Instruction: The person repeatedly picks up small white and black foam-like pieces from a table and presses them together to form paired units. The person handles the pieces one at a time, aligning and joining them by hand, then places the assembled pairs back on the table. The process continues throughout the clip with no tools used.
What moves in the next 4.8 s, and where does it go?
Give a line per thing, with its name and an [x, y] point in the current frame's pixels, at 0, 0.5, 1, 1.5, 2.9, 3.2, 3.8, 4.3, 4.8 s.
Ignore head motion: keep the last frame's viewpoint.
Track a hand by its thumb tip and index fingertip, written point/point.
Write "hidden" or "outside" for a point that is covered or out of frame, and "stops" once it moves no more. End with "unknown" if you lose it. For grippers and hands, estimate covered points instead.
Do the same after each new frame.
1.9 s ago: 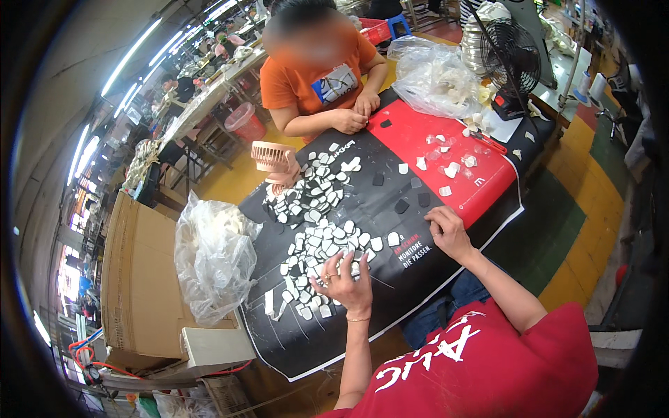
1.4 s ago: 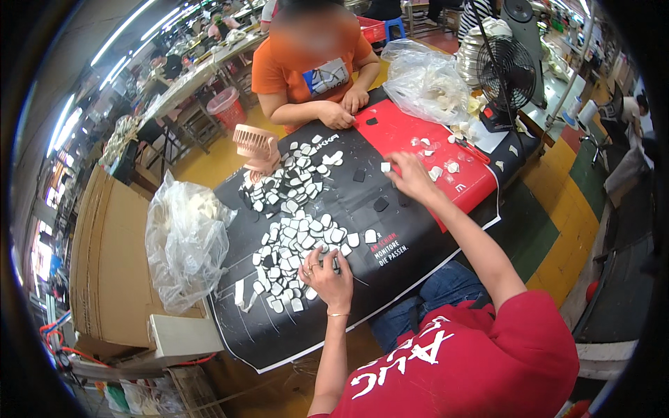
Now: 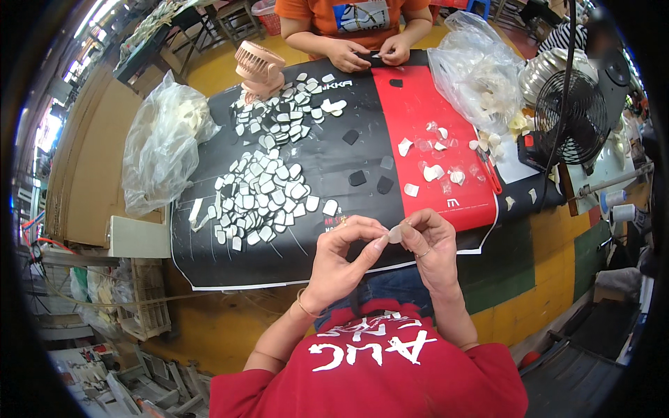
white rounded piece: [394, 234] [395, 222] [397, 218] [394, 218] [372, 208] [378, 213] [388, 211] [392, 212] [386, 188]
left hand: [382, 243]/[388, 237] [379, 235]/[381, 227] [386, 239]/[391, 226] [386, 237]/[390, 227] [363, 219]/[363, 214] [366, 222]/[366, 217] [377, 229]/[382, 220] [378, 231]/[380, 219] [385, 219]/[383, 200]
right hand: [404, 233]/[404, 225] [403, 226]/[414, 215] [398, 238]/[401, 230] [400, 237]/[401, 232] [410, 213]/[422, 203] [390, 213]/[393, 211] [435, 185]/[440, 174] [401, 210]/[394, 200] [391, 183]/[392, 182]

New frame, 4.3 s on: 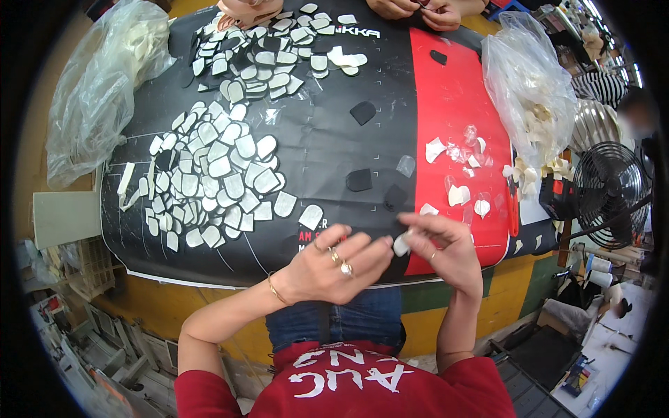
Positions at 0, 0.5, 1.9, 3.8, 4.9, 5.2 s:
white rounded piece: [401, 245] [397, 201] [395, 200] hidden hidden hidden
black rounded foam piece: [359, 180] [359, 180] [359, 180] [365, 198] [360, 212] [360, 212]
white rounded piece: [455, 196] [455, 196] [455, 196] [455, 196] [472, 192] [403, 237]
left hand: [372, 260]/[381, 247] [379, 235]/[384, 212] [380, 236]/[385, 205] [278, 235]/[269, 219] [397, 249]/[402, 229] [397, 238]/[402, 231]
right hand: [408, 236]/[401, 219] [402, 193]/[403, 190] [401, 196]/[405, 171] [361, 208]/[365, 190] [474, 203]/[481, 200] [406, 248]/[414, 237]

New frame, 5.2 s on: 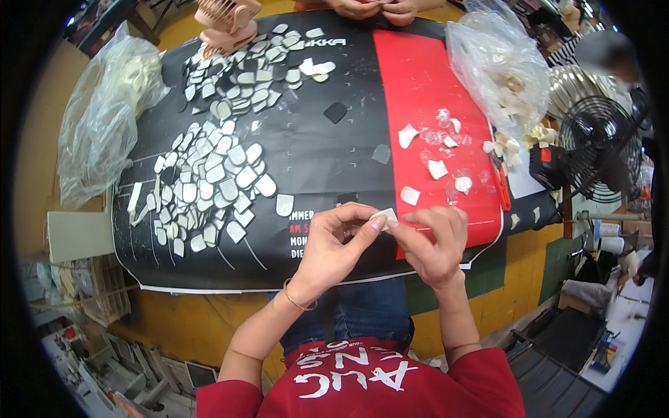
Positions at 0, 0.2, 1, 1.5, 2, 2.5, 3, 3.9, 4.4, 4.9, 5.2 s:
black rounded foam piece: [336, 112] [336, 112] [336, 112] [336, 112] [336, 112] [336, 112] [336, 112] [336, 112] [331, 121] [355, 204] [351, 213]
white rounded piece: [385, 218] [369, 227] [348, 205] [349, 205] [351, 203] [345, 205] [266, 183] hidden hidden hidden hidden
white rounded piece: [410, 195] [410, 195] [410, 195] [410, 195] [410, 195] [410, 195] [410, 195] [395, 200] [385, 187] [394, 208] [376, 213]
left hand: [379, 220]/[385, 214] [361, 232]/[362, 223] [340, 230]/[337, 213] [341, 231]/[342, 210] [339, 231]/[343, 211] [331, 229]/[334, 213] [295, 225]/[288, 204] [382, 201]/[383, 196] [329, 129]/[325, 118] [346, 221]/[343, 205] [340, 231]/[339, 221]
right hand: [392, 231]/[394, 217] [372, 241]/[378, 210] [355, 202]/[358, 201] [356, 202]/[360, 201] [357, 202]/[373, 175] [371, 191]/[387, 162] [445, 172]/[454, 172] [388, 205]/[389, 196] [389, 185]/[385, 183] [397, 205]/[393, 197] [383, 210]/[379, 201]

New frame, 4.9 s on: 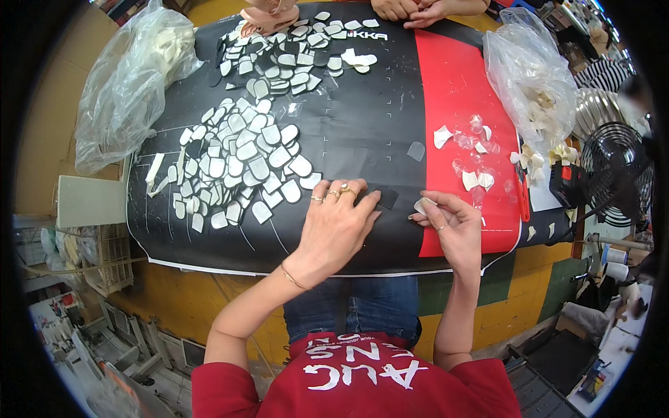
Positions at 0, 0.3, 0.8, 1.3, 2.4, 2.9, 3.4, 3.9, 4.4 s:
white rounded piece: [422, 206] [406, 208] [395, 206] [396, 204] [384, 207] [385, 206] [381, 206] [345, 239] hidden
left hand: [373, 213]/[372, 197] [366, 223]/[366, 212] [372, 226]/[367, 213] [372, 235]/[370, 212] [374, 238]/[374, 214] [373, 237]/[376, 211] [370, 234]/[377, 210] [335, 249]/[334, 239] [285, 218]/[239, 185]
right hand: [425, 204]/[421, 195] [411, 206]/[408, 197] [401, 209]/[398, 197] [402, 203]/[400, 193] [392, 205]/[401, 187] [392, 204]/[401, 186] [389, 197]/[409, 182] [397, 199]/[402, 190] [342, 224]/[367, 175]

